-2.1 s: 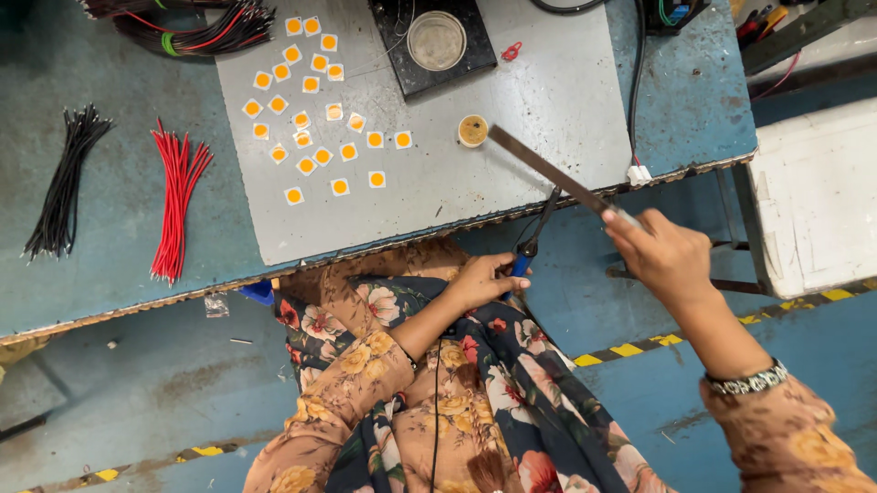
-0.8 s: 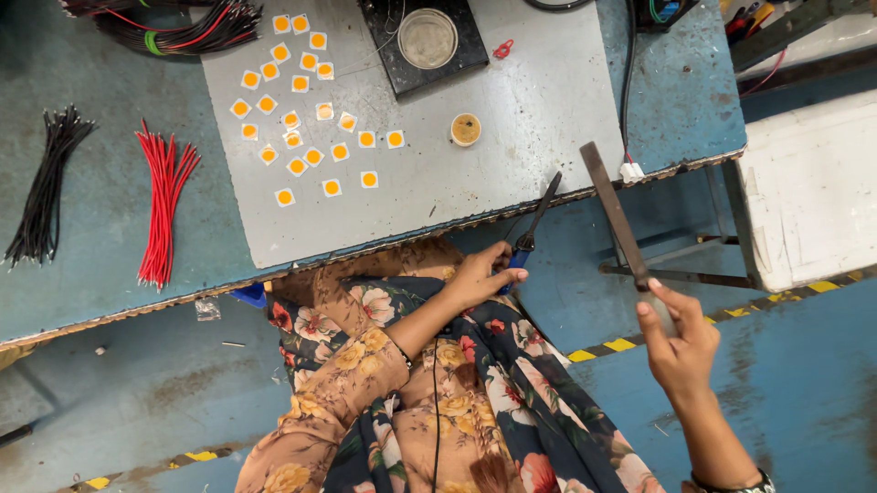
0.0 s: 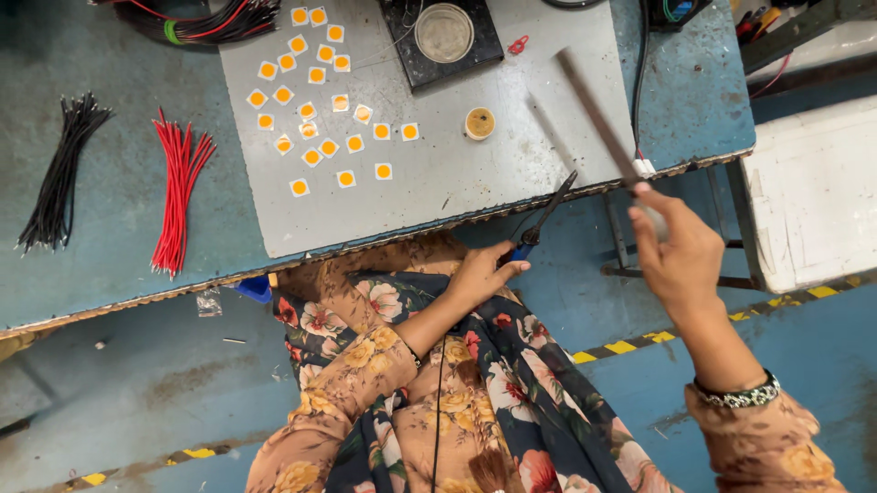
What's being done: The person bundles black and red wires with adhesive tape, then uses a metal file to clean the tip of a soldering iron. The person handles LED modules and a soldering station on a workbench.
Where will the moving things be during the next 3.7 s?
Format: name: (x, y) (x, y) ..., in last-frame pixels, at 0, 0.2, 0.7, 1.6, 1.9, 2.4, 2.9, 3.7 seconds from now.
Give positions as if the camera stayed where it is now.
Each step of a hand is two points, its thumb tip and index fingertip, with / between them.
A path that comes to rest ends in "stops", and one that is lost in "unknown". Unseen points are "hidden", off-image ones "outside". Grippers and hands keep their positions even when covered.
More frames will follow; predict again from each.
metal file with pale handle: (617, 153) (614, 205) (603, 165) (602, 157) (620, 228) (591, 197) (596, 190) (596, 243)
right hand: (636, 215)/(644, 195) (640, 257)/(648, 240) (624, 221)/(631, 206) (618, 207)/(627, 192) (643, 280)/(648, 263) (621, 243)/(618, 222) (620, 233)/(625, 216) (627, 289)/(619, 270)

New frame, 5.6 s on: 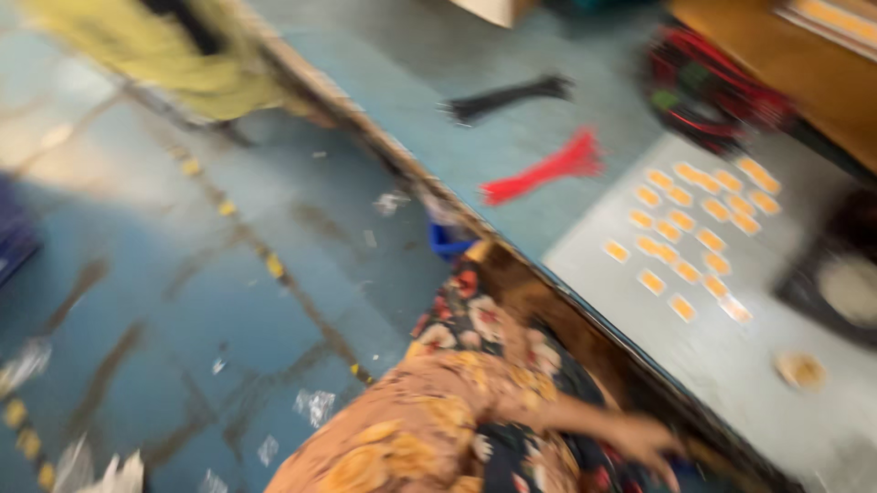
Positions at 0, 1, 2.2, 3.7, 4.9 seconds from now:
left hand: (678, 483)/(687, 468) outside/(677, 492) outside/(675, 486) outside outside/(667, 492)
right hand: (792, 472)/(784, 435) outside outside outside outside

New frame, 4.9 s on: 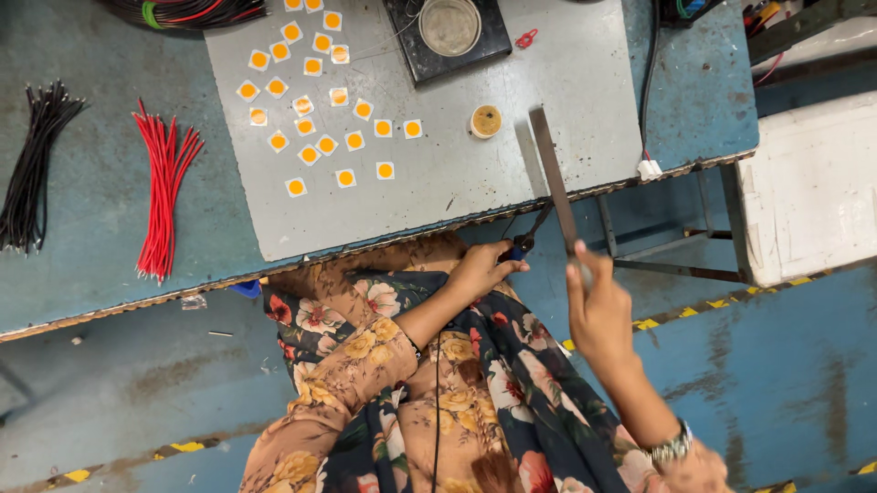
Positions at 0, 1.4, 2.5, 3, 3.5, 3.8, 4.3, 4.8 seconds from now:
metal file with pale handle: (565, 216) (575, 195) (578, 229) (599, 210) (623, 194) (687, 186) (703, 148) (651, 162)
soldering iron with blue handle: (523, 242) (523, 243) (520, 243) (516, 239) (509, 239) (506, 244) (503, 219) (503, 225)
left hand: (528, 268)/(512, 261) (525, 269)/(508, 261) (523, 266)/(507, 259) (518, 263)/(504, 256) (512, 262)/(507, 250) (513, 273)/(513, 264) (517, 245)/(520, 233) (518, 253)/(523, 238)
right hand: (571, 269)/(582, 247) (589, 258)/(596, 239) (593, 285)/(600, 263) (613, 269)/(615, 247) (637, 255)/(642, 234) (692, 242)/(706, 221) (697, 200)/(717, 180) (655, 209)/(692, 182)

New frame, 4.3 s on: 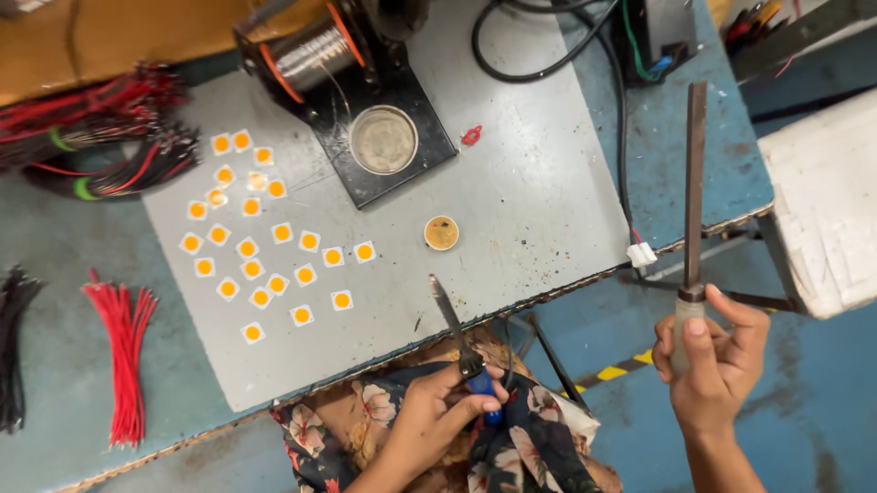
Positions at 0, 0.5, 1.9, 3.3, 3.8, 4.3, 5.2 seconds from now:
metal file with pale handle: (693, 240) (639, 256) (533, 199) stops
soldering iron with blue handle: (471, 366) (474, 371) (426, 368) (551, 213) hidden hidden hidden
left hand: (489, 400)/(495, 378) (494, 409)/(500, 382) (463, 417)/(478, 373) outside outside (254, 288)/(250, 264) (296, 191)/(284, 186)
right hand: (693, 324)/(713, 298) (647, 331)/(685, 295) (518, 472)/(510, 460) (591, 233)/(597, 206) (820, 94)/(790, 99) unknown

